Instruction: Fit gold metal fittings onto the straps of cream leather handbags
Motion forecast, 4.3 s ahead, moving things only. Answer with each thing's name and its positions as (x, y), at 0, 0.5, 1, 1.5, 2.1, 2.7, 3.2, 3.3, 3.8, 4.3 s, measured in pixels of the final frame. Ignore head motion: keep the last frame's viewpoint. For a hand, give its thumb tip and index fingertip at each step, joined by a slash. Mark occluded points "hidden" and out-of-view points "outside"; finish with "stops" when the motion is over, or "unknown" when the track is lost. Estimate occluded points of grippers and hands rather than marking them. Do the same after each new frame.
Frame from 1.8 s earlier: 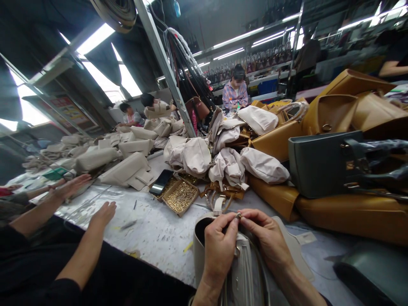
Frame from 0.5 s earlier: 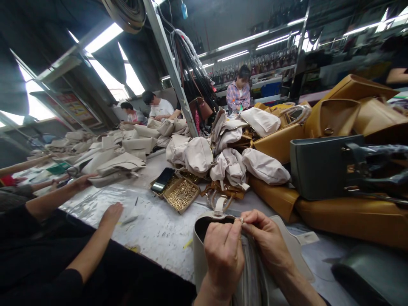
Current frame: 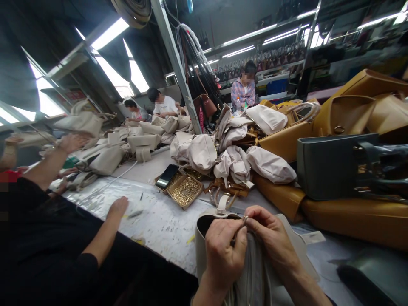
cream leather handbag: (250, 262) (239, 268) (236, 266) (229, 266) (229, 268) (234, 271) (231, 274) stops
left hand: (240, 229)/(247, 224) (201, 226)/(208, 206) (220, 223)/(229, 221) (215, 225)/(217, 219) (215, 216)/(215, 211) (217, 211)/(212, 223) (217, 216)/(214, 228) stops
right hand: (245, 220)/(247, 219) (234, 237)/(230, 243) (223, 255)/(218, 267) (224, 232)/(225, 235) (223, 233)/(222, 235) (221, 225)/(220, 231) stops

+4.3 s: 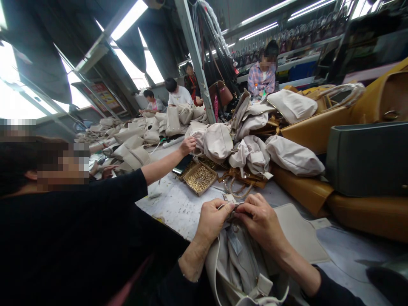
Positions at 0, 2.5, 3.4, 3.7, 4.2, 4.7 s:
cream leather handbag: (247, 257) hidden (230, 228) (241, 252) (243, 252) (240, 247)

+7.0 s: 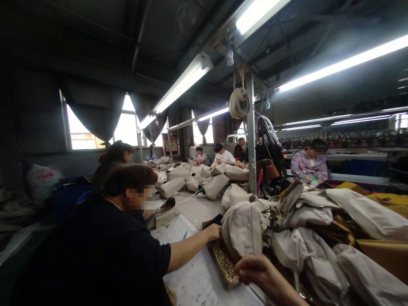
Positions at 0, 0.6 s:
small gold metal fitting: (236, 271) outside
left hand: (237, 238)/(241, 233) outside
right hand: (237, 274)/(235, 274) outside

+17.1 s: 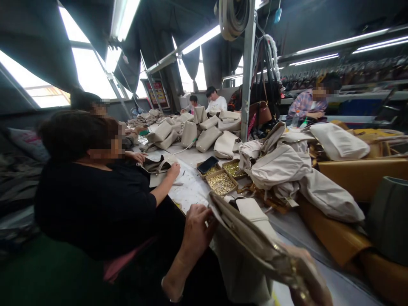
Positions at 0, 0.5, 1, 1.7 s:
cream leather handbag: (249, 255) (241, 241) (237, 238) (236, 219)
left hand: (216, 220)/(218, 221) (212, 196)/(215, 192) (217, 195)/(220, 197) (220, 195)/(222, 201)

